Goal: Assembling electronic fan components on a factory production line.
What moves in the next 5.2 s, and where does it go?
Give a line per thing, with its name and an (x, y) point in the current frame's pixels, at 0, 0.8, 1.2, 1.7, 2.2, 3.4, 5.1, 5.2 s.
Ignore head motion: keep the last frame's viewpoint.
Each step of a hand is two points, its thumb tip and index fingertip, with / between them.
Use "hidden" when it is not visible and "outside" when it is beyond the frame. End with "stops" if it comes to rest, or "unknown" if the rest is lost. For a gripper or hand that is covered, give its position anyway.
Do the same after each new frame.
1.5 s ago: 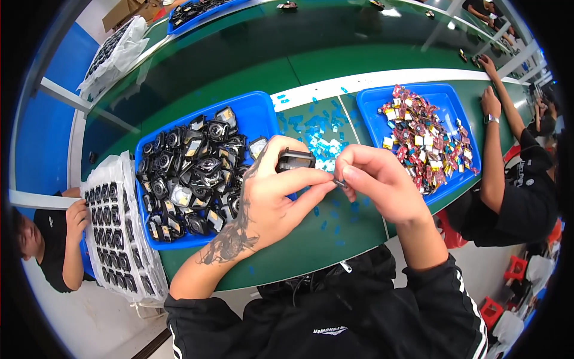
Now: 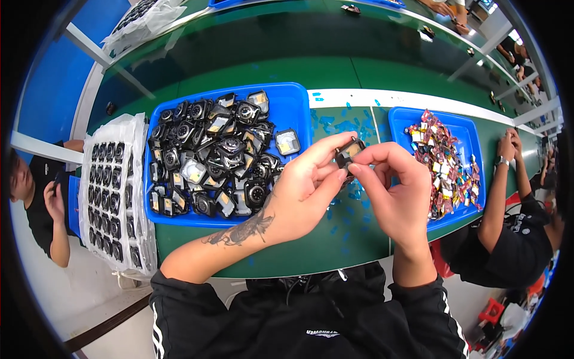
black square plastic casing: (350, 153) (368, 166) (360, 140) (368, 171) (367, 178) (353, 178) (383, 69) (383, 69)
red circuit board with battery: (348, 175) (361, 190) (377, 177) (377, 195) (382, 195) (356, 181) (381, 66) (381, 66)
left hand: (345, 174)/(351, 136) (346, 178)/(356, 138) (335, 177)/(360, 156) (336, 189)/(361, 178) (345, 209)/(351, 198) (349, 194)/(353, 159) (323, 145)/(325, 140) (320, 144)/(323, 140)
right hand: (357, 168)/(360, 160) (353, 179)/(378, 157) (352, 188)/(362, 177) (369, 196)/(371, 179) (375, 204)/(380, 203) (357, 194)/(372, 166) (416, 152)/(420, 145) (414, 152)/(419, 145)

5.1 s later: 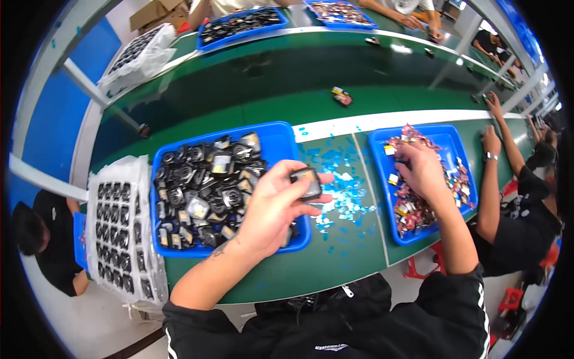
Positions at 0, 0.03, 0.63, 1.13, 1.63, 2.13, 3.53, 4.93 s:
black square plastic casing: (306, 183) (303, 184) (306, 178) (310, 185) (315, 187) (312, 177) (314, 185) (318, 199)
red circuit board with battery: hidden hidden (412, 149) (381, 208) (345, 206) (330, 202) (348, 204) (348, 219)
left hand: (308, 175)/(310, 171) (305, 175)/(308, 171) (311, 180)/(314, 155) (337, 212)/(340, 192) (336, 207)/(338, 200) (324, 190)/(333, 189) (335, 203)/(340, 196) (339, 224)/(341, 215)
right hand: (399, 166)/(403, 159) (398, 166)/(401, 159) (418, 147)/(420, 147) (391, 188)/(397, 184) (341, 198)/(349, 193) (353, 190)/(346, 164) (344, 210)/(347, 205) (351, 213)/(351, 210)

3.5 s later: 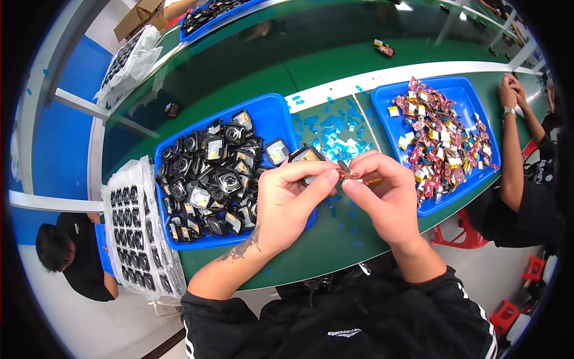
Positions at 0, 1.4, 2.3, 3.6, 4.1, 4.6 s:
black square plastic casing: (308, 159) (316, 174) (319, 171) (379, 138) (338, 162) (343, 158)
red circuit board with battery: (350, 177) (352, 194) (343, 195) (422, 226) (355, 184) (342, 183)
left hand: (334, 177)/(340, 169) (343, 200)/(344, 190) (339, 199)/(340, 189) (383, 141)/(397, 123) (330, 177)/(332, 138) (334, 182)/(337, 140)
right hand: (346, 184)/(350, 177) (354, 187)/(355, 183) (353, 181)/(350, 175) (424, 232)/(430, 218) (366, 190)/(366, 177) (350, 171)/(348, 165)

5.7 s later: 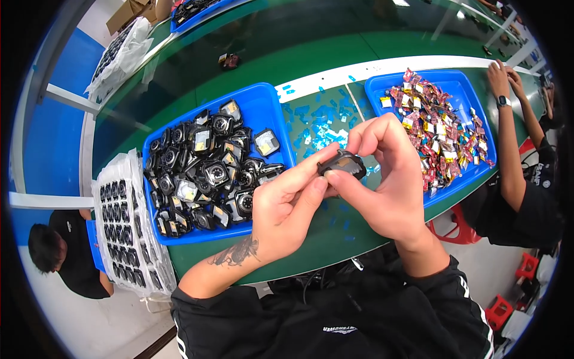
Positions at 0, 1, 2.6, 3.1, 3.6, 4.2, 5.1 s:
black square plastic casing: (343, 166) (327, 164) (291, 161) (282, 165) (179, 193) (360, 37) (368, 30)
red circuit board with battery: (335, 182) (343, 187) (277, 179) (265, 183) (195, 196) (357, 35) (367, 28)
black square plastic casing: (266, 143) (266, 143) (266, 143) (266, 143) (266, 143) (266, 143) (283, 136)
left hand: (322, 180)/(326, 145) (315, 185)/(332, 165) (329, 188)/(341, 160) (331, 190)/(341, 160) (329, 180)/(316, 129) (267, 145)/(268, 120) (284, 131)/(279, 124)
right hand: (334, 177)/(366, 157) (351, 190)/(344, 173) (349, 178)/(373, 149) (351, 179)/(374, 149) (340, 173)/(351, 137) (368, 40)/(377, 33) (409, 113)/(411, 107)

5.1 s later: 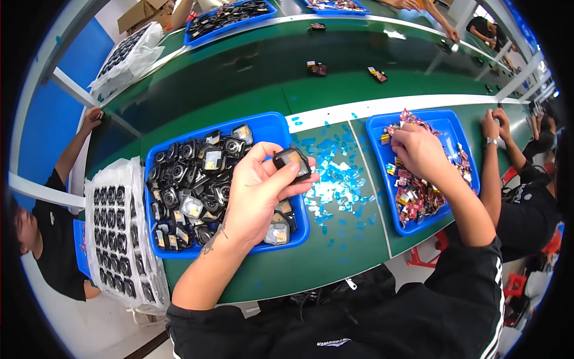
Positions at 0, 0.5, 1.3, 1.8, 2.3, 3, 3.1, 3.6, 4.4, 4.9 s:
black square plastic casing: (292, 165) (319, 173) (311, 181) (306, 181) (310, 179) (323, 176) (323, 176) (327, 182) (326, 188) (322, 183)
red circuit board with battery: (391, 135) (349, 204) (342, 208) (340, 206) (329, 192) (324, 200) (326, 199) (334, 208) (339, 211) (335, 199)
left hand: (293, 161)/(288, 154) (343, 212)/(348, 186) (336, 212)/(333, 201) (334, 206)/(331, 196) (316, 186)/(325, 157) (326, 199)/(325, 158) unknown
right hand: (398, 147)/(400, 142) (369, 199)/(369, 189) (355, 190)/(351, 201) (342, 182)/(338, 169) (348, 189)/(344, 179) (331, 188)/(333, 180) (330, 188)/(332, 180) (336, 185)/(349, 176) (356, 205)/(359, 196) (346, 199)/(354, 182)

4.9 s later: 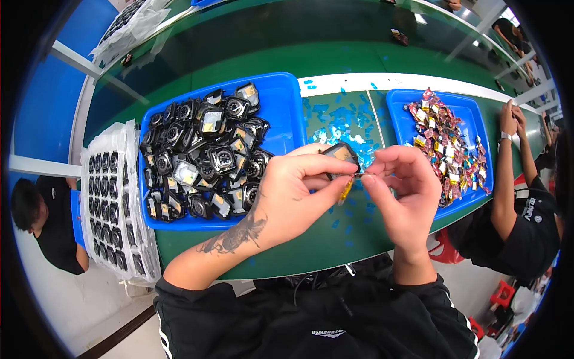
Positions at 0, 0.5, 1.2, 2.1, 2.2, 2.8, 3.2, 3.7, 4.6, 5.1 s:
black square plastic casing: (341, 158) (345, 163) (343, 163) (331, 46) (333, 46) (367, 39) stops
red circuit board with battery: (353, 179) (349, 176) (346, 176) (328, 44) (330, 44) (363, 38) stops
black square plastic casing: hidden hidden hidden hidden hidden (233, 131) (316, 124) (284, 132) (325, 158) (333, 156)
left hand: (341, 185)/(352, 165) (343, 185)/(354, 147) (341, 180)/(337, 146) (223, 174)/(235, 139) (222, 175)/(235, 141) (238, 147)/(231, 123) (292, 105)/(329, 109) (298, 132)/(286, 125) (356, 168)/(357, 124) (357, 201)/(355, 186)
right hand: (365, 179)/(376, 161) (360, 173)/(379, 155) (354, 176)/(368, 147) (336, 49)/(346, 37) (338, 48)/(348, 37) (436, 98)/(437, 96) (451, 111)/(453, 114) (460, 131)/(460, 134) (379, 175)/(385, 156) (378, 177)/(380, 179)

